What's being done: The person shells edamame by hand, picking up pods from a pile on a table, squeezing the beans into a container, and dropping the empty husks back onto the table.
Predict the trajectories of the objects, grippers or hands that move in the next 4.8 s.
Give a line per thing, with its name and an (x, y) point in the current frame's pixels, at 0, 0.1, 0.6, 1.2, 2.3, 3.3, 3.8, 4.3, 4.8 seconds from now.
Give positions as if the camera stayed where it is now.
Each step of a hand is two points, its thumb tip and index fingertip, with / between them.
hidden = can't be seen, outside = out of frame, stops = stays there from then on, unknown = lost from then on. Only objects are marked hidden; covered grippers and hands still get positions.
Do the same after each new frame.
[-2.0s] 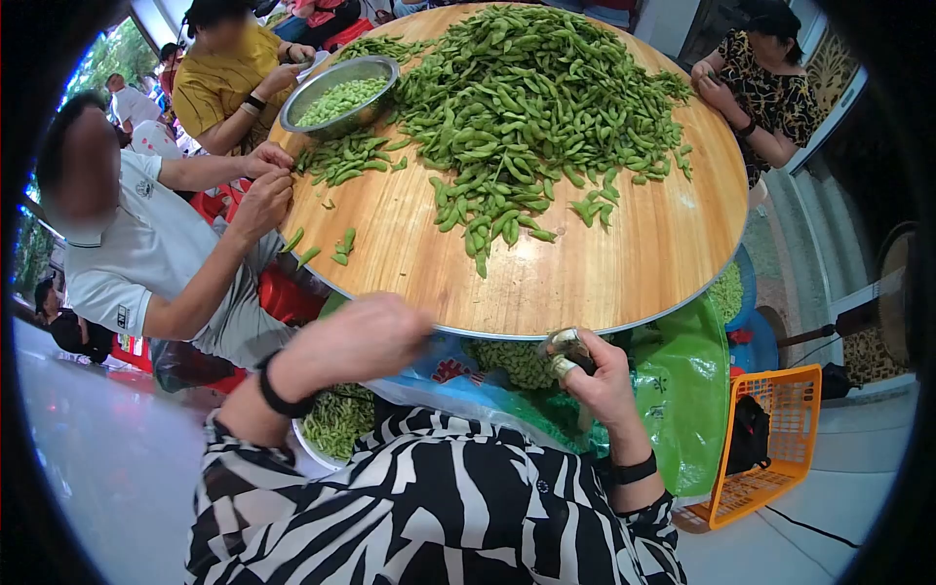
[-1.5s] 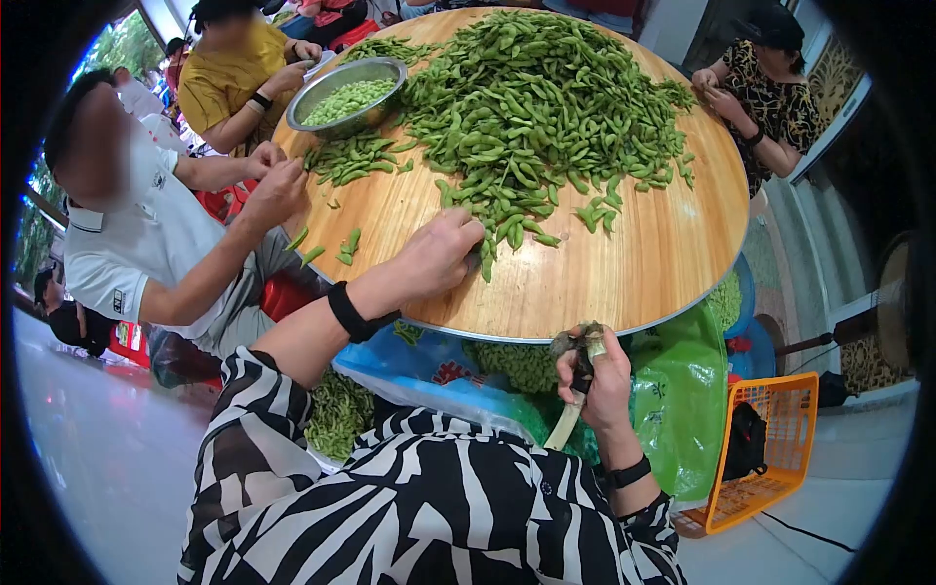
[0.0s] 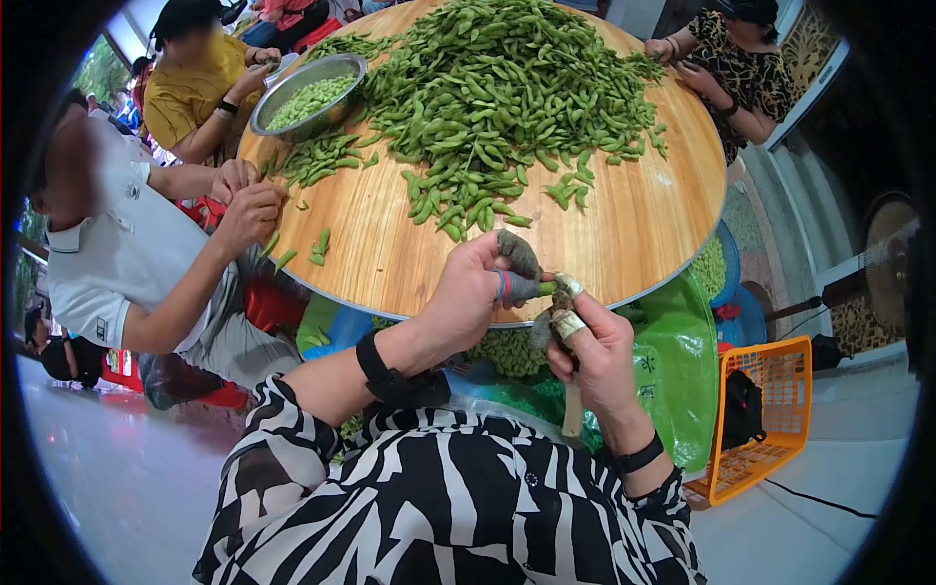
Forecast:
left hand: (529, 283)/(530, 263) (532, 283)/(529, 266) (542, 284)/(539, 256) (541, 279)/(545, 267) (400, 216)/(403, 205) (425, 222)/(435, 203) (443, 233)/(452, 217) (460, 226)/(468, 209) (555, 290)/(553, 264)
right hand: (561, 318)/(545, 279) (563, 318)/(546, 280) (567, 314)/(550, 276) (570, 327)/(553, 289) (579, 314)/(557, 303) (575, 317)/(552, 307) (574, 316)/(550, 300) (571, 316)/(547, 297) (586, 315)/(560, 283)

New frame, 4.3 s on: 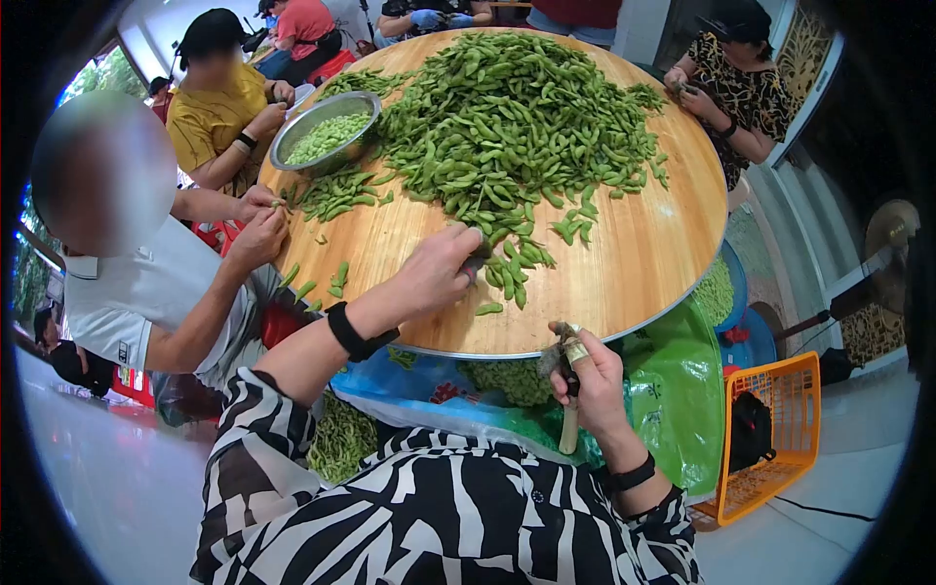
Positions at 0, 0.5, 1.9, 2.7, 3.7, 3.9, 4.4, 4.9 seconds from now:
small knife with pale handle: (572, 401) (575, 408) (578, 413) (585, 408) (595, 406) (588, 410) (589, 402) (597, 398)
green edamame pod: hidden (571, 316) (580, 320) (576, 325) (574, 338) (582, 341) (582, 344) (575, 374)
left hand: (470, 263)/(478, 247) (558, 322)/(556, 298) (560, 325)/(563, 316) (559, 324)/(564, 324) (550, 346)/(554, 331) (552, 354)/(559, 337) (562, 352)/(571, 342) (557, 360)/(563, 355)
right hand: (574, 346)/(552, 329) (587, 345)/(563, 316) (586, 344)/(568, 337) (587, 342)/(572, 326) (574, 359)/(576, 353) (572, 357)/(572, 359) (581, 359)/(572, 354) (578, 379)/(573, 372)

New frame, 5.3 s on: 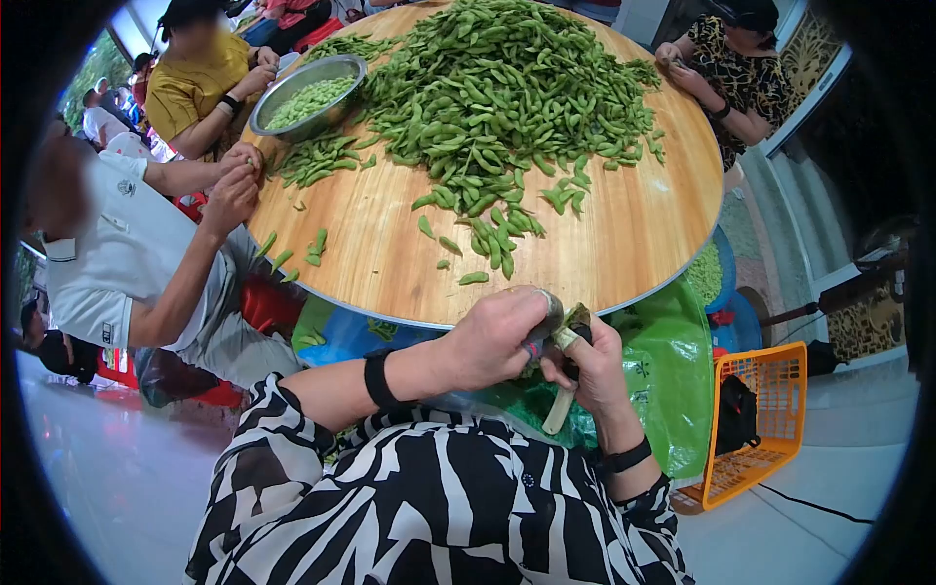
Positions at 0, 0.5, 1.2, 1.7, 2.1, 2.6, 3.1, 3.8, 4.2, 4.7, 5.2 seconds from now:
small knife with pale handle: (567, 385) (571, 387) (581, 388) (572, 388) (561, 389) (569, 392) (599, 380) hidden hidden (629, 352) (633, 366)
green edamame pod: (450, 246) (450, 246) (450, 246) (455, 244) (551, 295) (560, 302) (570, 303) (590, 280) hidden hidden hidden
left hand: (540, 323)/(550, 314) (443, 282)/(454, 262) (365, 250)/(369, 243) (449, 247)/(456, 236) (540, 308)/(542, 288) (546, 308)/(546, 287) (558, 311)/(574, 294) (587, 270)/(583, 263) (594, 291)/(586, 283) (579, 329)/(568, 309) (556, 361)/(555, 344)
right hand: (562, 333)/(556, 335) (594, 315)/(572, 305) (590, 316)/(561, 304) (575, 320)/(549, 302) (569, 318)/(545, 290) (571, 327)/(553, 294) (589, 320)/(567, 298) (614, 299)/(594, 272) (610, 293)/(608, 291) (592, 309)/(580, 315) (575, 348)/(568, 350)

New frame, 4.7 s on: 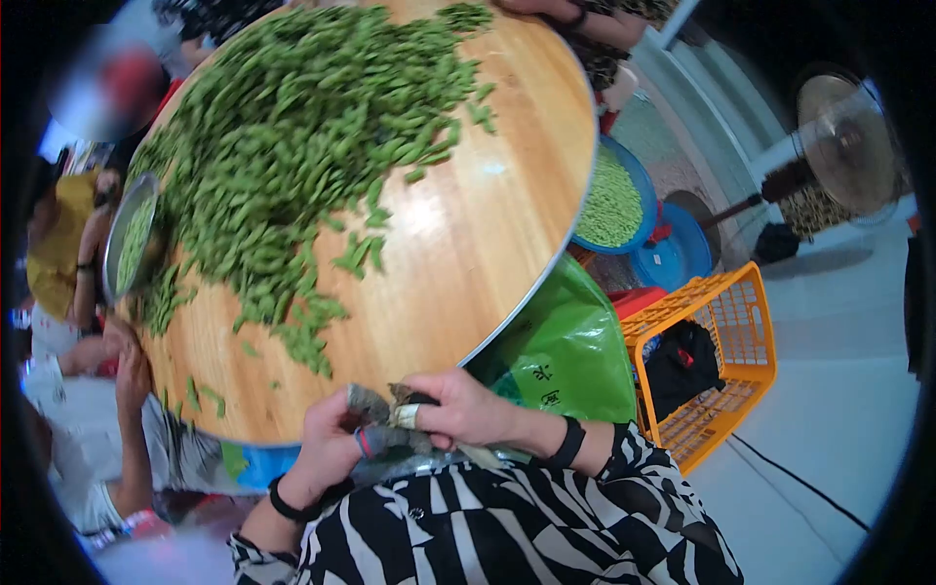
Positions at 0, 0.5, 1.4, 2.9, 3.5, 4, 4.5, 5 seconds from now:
small knife with pale handle: (461, 442) (474, 449) (497, 462) (393, 448) hidden hidden (434, 461) (467, 468)
blue and green plastic sheet: (387, 458) (387, 458) (437, 439) (392, 441) (402, 439) (432, 437) stops
left hand: (395, 435)/(382, 412) (393, 460)/(386, 445) (410, 448)/(410, 440) (250, 478)/(244, 473) (251, 506)/(248, 491) (300, 375)/(299, 360) (307, 412)/(307, 393) (408, 413)/(416, 389)
right hand: (399, 414)/(392, 419) (405, 446)/(402, 446) (450, 427)/(456, 429) (383, 450)/(374, 441) (398, 464)/(386, 448) (415, 444)/(410, 427) (399, 415)/(373, 380) (445, 425)/(417, 382)

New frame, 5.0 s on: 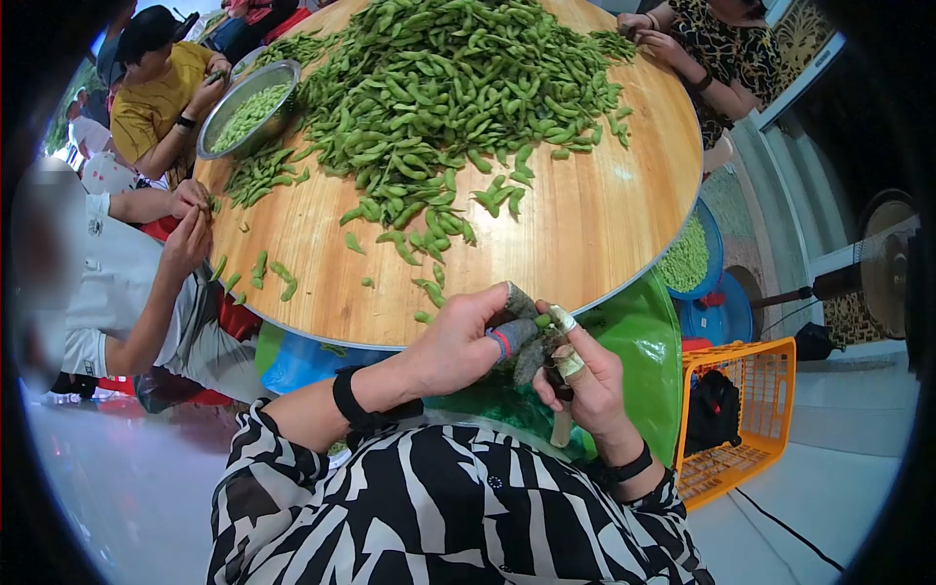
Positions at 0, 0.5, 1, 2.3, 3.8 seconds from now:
small knife with pale handle: (563, 401) (600, 403) (603, 420) (588, 382) (562, 389)
green edamame pod: (543, 320) (580, 333) (586, 346) (565, 363) hidden
left hand: (524, 334)/(536, 317) (562, 328)/(575, 326) (557, 347)/(584, 333) (548, 365)/(548, 371) (532, 322)/(538, 289)
right hand: (564, 348)/(540, 310) (599, 347)/(580, 313) (608, 360)/(578, 333) (563, 380)/(570, 360) (564, 338)/(546, 300)

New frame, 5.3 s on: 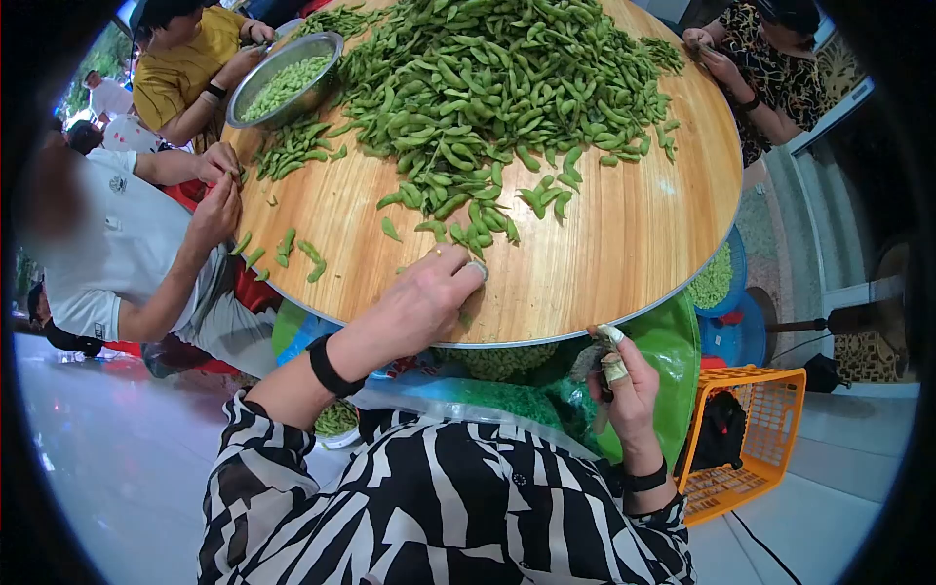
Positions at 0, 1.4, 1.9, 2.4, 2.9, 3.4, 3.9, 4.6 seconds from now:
small knife with pale handle: (604, 395) (592, 404) (597, 406) (593, 402) (589, 398) (585, 395) (573, 391) (581, 391)
green edamame pod: hidden (589, 325) (588, 334) (590, 356) hidden hidden hidden hidden
green edamame pod: (462, 317) (462, 317) (462, 317) (462, 317) (462, 317) (510, 314) (560, 311) (566, 319)
left hand: (458, 296)/(472, 279) (569, 332)/(582, 296) (572, 338)/(586, 303) (570, 355)/(586, 331) (423, 333)/(420, 314) (486, 311)/(493, 299) (548, 321)/(548, 294) (550, 315)/(549, 282)
right hand: (608, 358)/(594, 329) (604, 348)/(587, 313) (601, 354)/(589, 325) (589, 368)/(592, 340) (564, 389)/(566, 367) (577, 365)/(555, 338) (571, 341)/(560, 303) (578, 338)/(564, 309)

